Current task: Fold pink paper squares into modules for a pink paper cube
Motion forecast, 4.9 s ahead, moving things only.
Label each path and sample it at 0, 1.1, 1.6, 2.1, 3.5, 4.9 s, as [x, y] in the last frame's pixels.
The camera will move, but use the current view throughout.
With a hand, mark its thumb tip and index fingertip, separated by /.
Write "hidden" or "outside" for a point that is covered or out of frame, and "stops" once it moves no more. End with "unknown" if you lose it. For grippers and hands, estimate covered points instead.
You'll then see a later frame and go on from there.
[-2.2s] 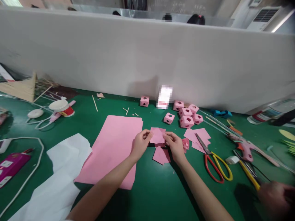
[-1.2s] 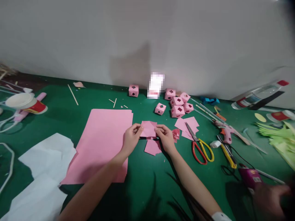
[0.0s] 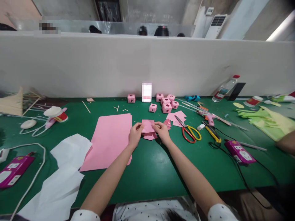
left hand: [144, 124]/[144, 126] [145, 126]/[145, 125] [145, 126]/[144, 125] [144, 126]/[145, 128] [145, 125]/[143, 126] [151, 130]/[149, 130]

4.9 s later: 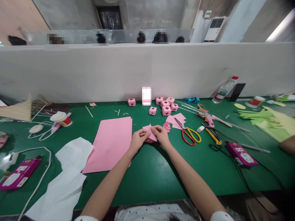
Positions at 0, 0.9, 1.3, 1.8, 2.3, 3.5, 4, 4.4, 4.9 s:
pink paper square folded into a module: [149, 132] [145, 131] [144, 130] [143, 130] [147, 133] [151, 131] [148, 132] [146, 132] [143, 130]
left hand: [151, 133]/[149, 133] [143, 126]/[142, 127] [141, 125]/[140, 127] [141, 124]/[142, 125] [146, 127]/[146, 124] [149, 133]/[151, 127] [147, 132]/[148, 127] [144, 131]/[145, 127] [141, 130]/[141, 125]
right hand: [151, 127]/[151, 130] [148, 131]/[149, 133] [148, 131]/[150, 134] [148, 131]/[149, 131] [147, 131]/[147, 132] [152, 126]/[152, 128] [150, 127]/[150, 130] [148, 127]/[149, 130] [144, 127]/[146, 130]

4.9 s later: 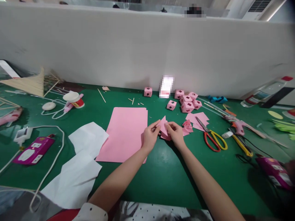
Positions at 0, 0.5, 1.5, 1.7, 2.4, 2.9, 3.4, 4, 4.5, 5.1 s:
pink paper square folded into a module: [163, 126] [164, 125] [156, 124] [156, 124] [161, 126] [163, 126] [160, 125] stops
left hand: [161, 126]/[160, 120] [160, 126]/[160, 121] [154, 121]/[153, 120] [154, 120]/[154, 121] [163, 127]/[159, 120] [161, 127]/[160, 123] [157, 123]/[157, 125] [154, 124]/[154, 124] [154, 131]/[156, 127] [154, 130]/[155, 128]
right hand: [165, 123]/[165, 126] [168, 123]/[167, 128] [158, 131]/[159, 125] [158, 131]/[159, 125] [161, 129]/[163, 123] [165, 127]/[163, 127] [166, 127]/[164, 125] [164, 132]/[161, 128] stops

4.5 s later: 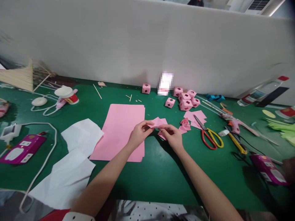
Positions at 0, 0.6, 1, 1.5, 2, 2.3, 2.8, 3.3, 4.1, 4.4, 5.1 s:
pink paper square folded into a module: [157, 123] [156, 123] [158, 128] [159, 128] [158, 129] [157, 127] [157, 128] [157, 129] [157, 131] [157, 130] [157, 125]
right hand: [161, 129]/[160, 127] [162, 129]/[161, 128] [161, 129]/[163, 123] [162, 128]/[163, 120] [157, 131]/[158, 125] [157, 131]/[157, 125] [158, 130]/[158, 125] [160, 130]/[158, 129] [158, 131]/[157, 131] [161, 127]/[160, 123] [160, 128]/[163, 120]

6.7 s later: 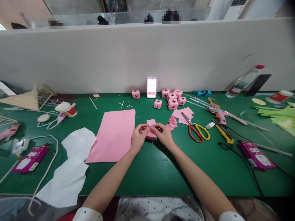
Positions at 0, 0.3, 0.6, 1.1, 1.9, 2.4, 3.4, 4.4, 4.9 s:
right hand: [151, 127]/[150, 127] [154, 125]/[150, 128] [151, 130]/[151, 128] [153, 128]/[153, 127] [151, 129]/[149, 128] [152, 131]/[152, 132] [149, 132]/[149, 133] [152, 126]/[151, 127] [151, 131]/[152, 133]

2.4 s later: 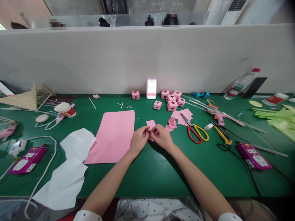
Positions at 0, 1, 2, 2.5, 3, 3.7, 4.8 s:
pink paper square folded into a module: [150, 131] [148, 132] [149, 130] [151, 132] [156, 124] [163, 120] [163, 120]
pink paper square: [176, 115] [176, 115] [176, 115] [176, 115] [176, 115] [176, 112] [163, 112]
left hand: [148, 132]/[150, 127] [146, 132]/[147, 127] [147, 130]/[146, 126] [149, 131]/[151, 130] [155, 120]/[155, 120] [160, 110]/[160, 110] [166, 111]/[161, 99]
right hand: [152, 132]/[152, 133] [149, 133]/[149, 134] [152, 127]/[150, 128] [151, 132]/[152, 134] [166, 122]/[165, 122] [184, 110]/[181, 113] [171, 111]/[166, 112]

